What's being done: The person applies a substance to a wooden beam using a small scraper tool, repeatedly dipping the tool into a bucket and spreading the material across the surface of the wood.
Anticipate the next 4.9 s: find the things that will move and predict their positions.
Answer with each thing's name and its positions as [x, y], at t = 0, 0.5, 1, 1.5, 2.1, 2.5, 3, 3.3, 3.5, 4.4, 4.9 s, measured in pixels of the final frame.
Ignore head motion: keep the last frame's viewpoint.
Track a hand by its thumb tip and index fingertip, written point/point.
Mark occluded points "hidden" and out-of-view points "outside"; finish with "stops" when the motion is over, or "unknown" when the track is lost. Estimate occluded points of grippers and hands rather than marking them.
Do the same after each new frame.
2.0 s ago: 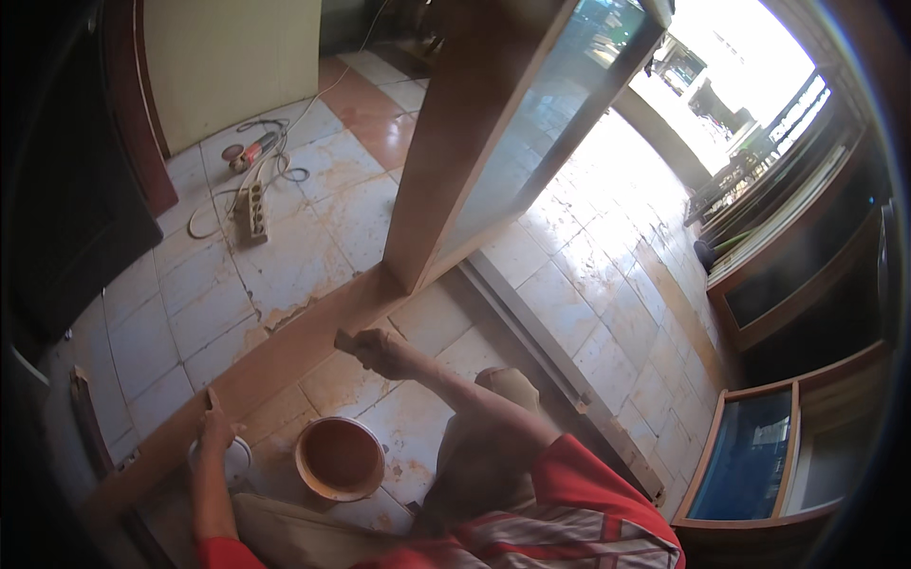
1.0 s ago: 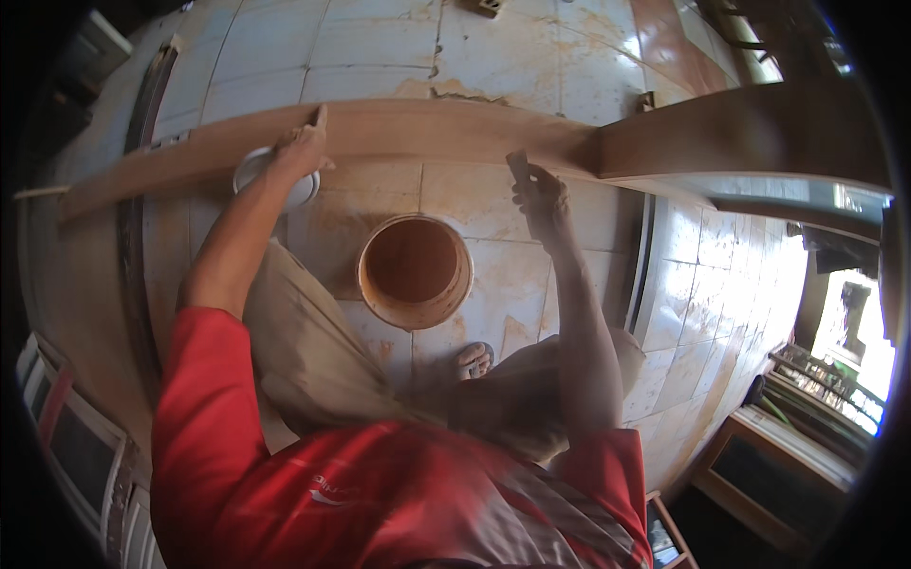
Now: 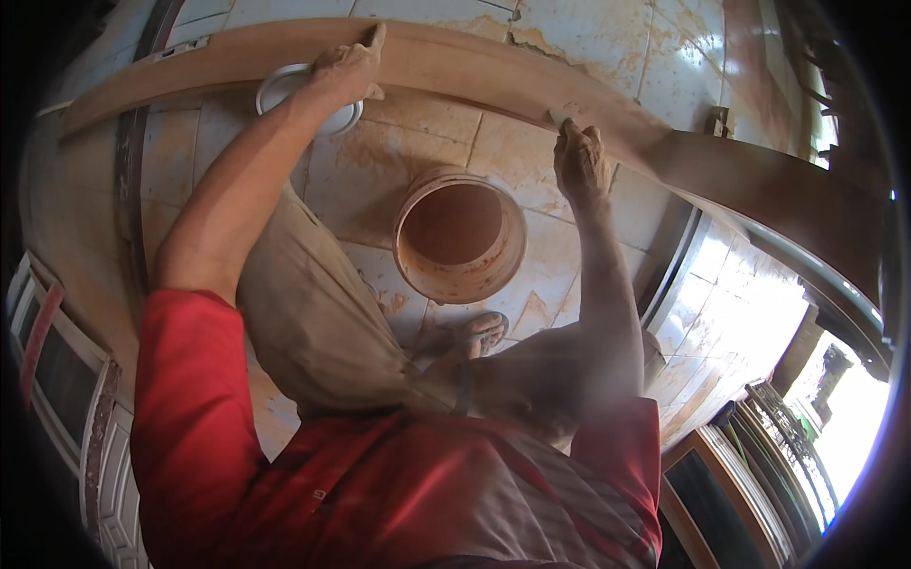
small metal putty scraper: [562, 122] [558, 112] [503, 223] [503, 226] [503, 229] [593, 125] [584, 114] [575, 113] [578, 128] [589, 122] [587, 124]
right hand: [561, 136]/[563, 129] [558, 126]/[560, 122] [509, 232]/[503, 225] [468, 254]/[463, 256] [529, 237]/[521, 240] [598, 139]/[593, 132] [589, 126]/[588, 112] [574, 128]/[576, 120] [571, 130]/[575, 128] [585, 133]/[590, 132] [584, 138]/[589, 136]

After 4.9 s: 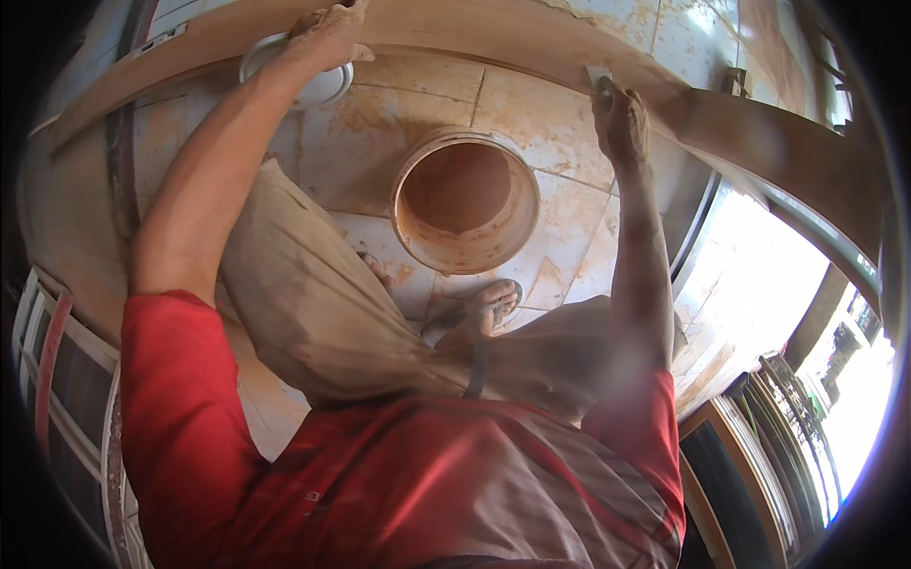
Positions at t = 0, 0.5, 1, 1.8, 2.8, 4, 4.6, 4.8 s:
small metal putty scraper: [599, 80] [594, 81] [540, 42] [537, 41] [532, 157] [461, 209] [440, 38] [428, 27]
right hand: [597, 94]/[603, 92] [587, 83]/[593, 82] [541, 58]/[547, 54] [542, 59]/[547, 57] [528, 190]/[538, 161] [481, 221]/[484, 229] [461, 52]/[459, 49] [444, 42]/[442, 36]

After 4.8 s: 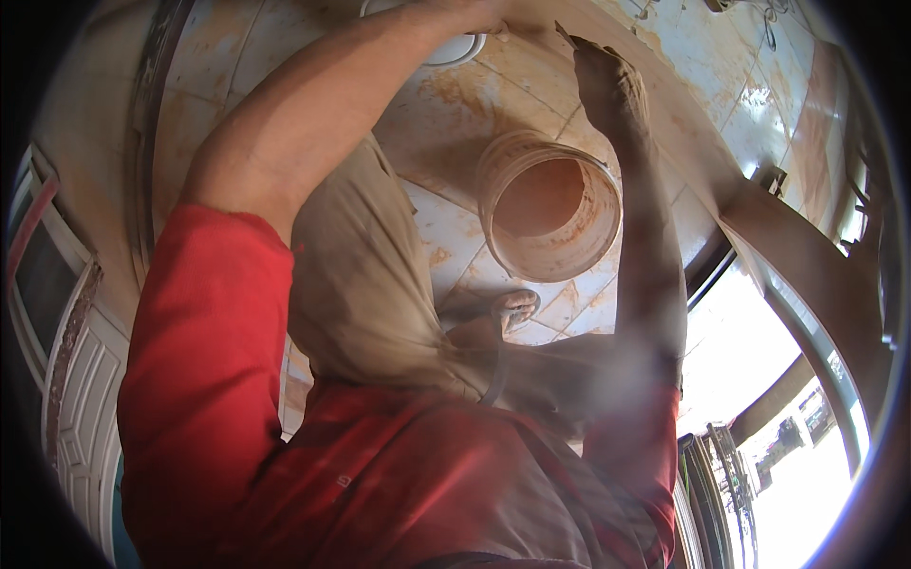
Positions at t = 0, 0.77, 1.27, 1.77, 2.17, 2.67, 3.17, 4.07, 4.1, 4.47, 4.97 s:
small metal putty scraper: [567, 36] [573, 56] [553, 42] [559, 45] [573, 53] [548, 42] [624, 107] [559, 228] [552, 222] hidden hidden
left hand: [502, 27]/outside [502, 32]/outside [503, 31]/outside [502, 28]/outside [503, 27]/outside [502, 30]/outside [500, 30]/outside [498, 31]/outside [498, 29]/outside [509, 35]/outside [470, 78]/[434, 55]
right hand: [578, 57]/[573, 49] [580, 75]/[577, 67] [557, 56]/[546, 39] [549, 68]/[555, 63] [556, 72]/[567, 79] [550, 72]/[551, 71] [615, 104]/[616, 112] [569, 243]/[560, 241] [562, 238]/[554, 237] [529, 227]/[522, 225] [526, 224]/[523, 223]

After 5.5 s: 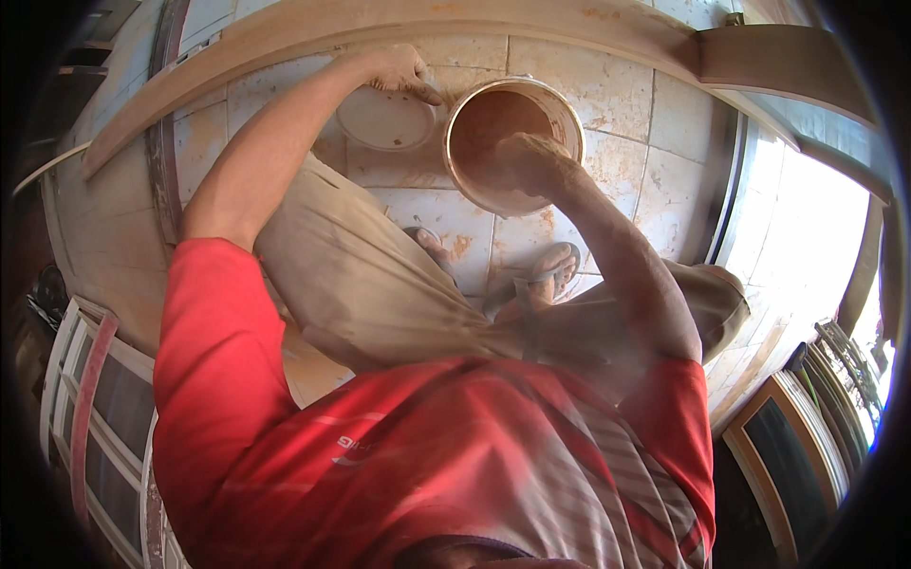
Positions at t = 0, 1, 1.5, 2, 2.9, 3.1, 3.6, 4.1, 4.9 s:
small metal putty scraper: hidden [496, 173] [497, 159] [563, 102] [646, 54] [657, 46] [674, 44] [671, 40] [612, 41]
left hand: [437, 108]/[411, 95] [418, 111]/[418, 87] [414, 117]/[417, 85] [448, 40]/[439, 29] [638, 97]/[630, 92] [658, 65]/[635, 55] [671, 48]/[661, 32] [680, 48]/[683, 33] [605, 48]/[602, 22]
right hand: [516, 177]/[515, 176] [525, 177]/[513, 177] [520, 163]/[520, 165] [577, 132]/[578, 126] [759, 149]/[748, 124] [763, 159]/[758, 155] [670, 150]/[696, 146] stops

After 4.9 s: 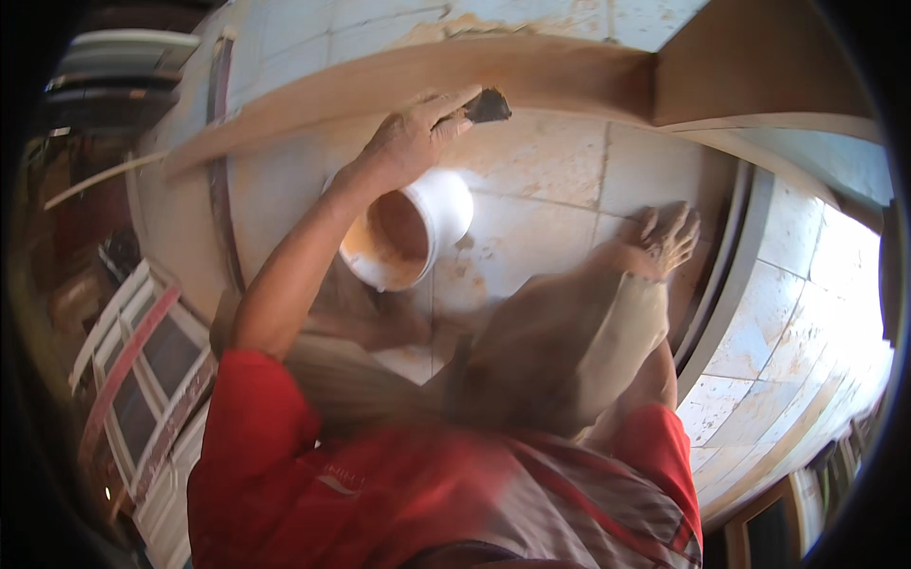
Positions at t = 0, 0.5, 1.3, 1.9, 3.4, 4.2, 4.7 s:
small metal putty scraper: [484, 107] [382, 207] [588, 109] [469, 135] [375, 233] [522, 113] [624, 62]
left hand: [466, 120]/[475, 87] [370, 232]/[369, 194] [568, 119]/[586, 88] [453, 163]/[453, 121] [372, 256]/[360, 223] [507, 135]/[517, 95] [624, 71]/[624, 50]

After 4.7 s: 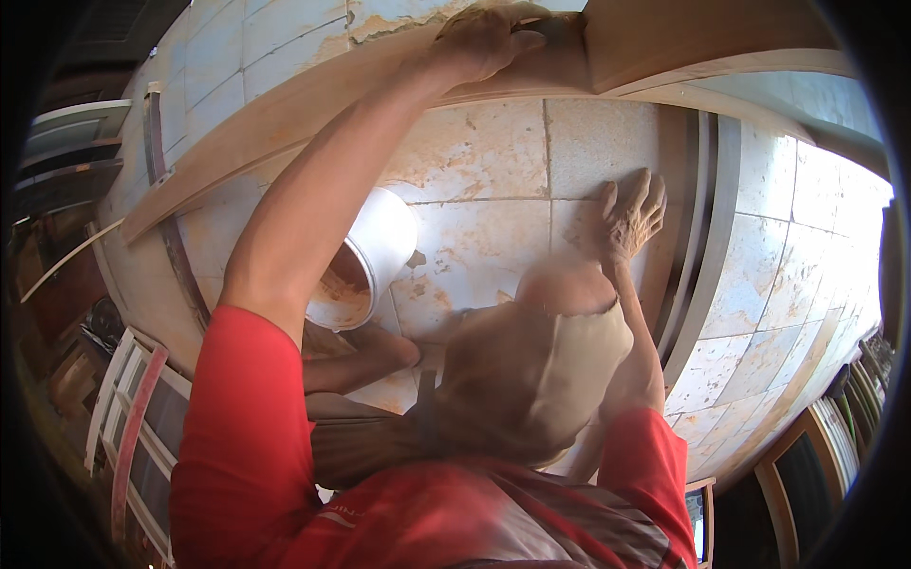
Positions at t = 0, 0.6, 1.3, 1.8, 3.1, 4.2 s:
small metal putty scraper: [541, 28] [558, 26] [557, 23] [559, 28] hidden [350, 245]
left hand: [543, 38]/[540, 16] [556, 32]/[560, 16] [560, 32]/[560, 22] [546, 30]/[546, 31] [576, 40]/[556, 41] [348, 260]/[352, 254]

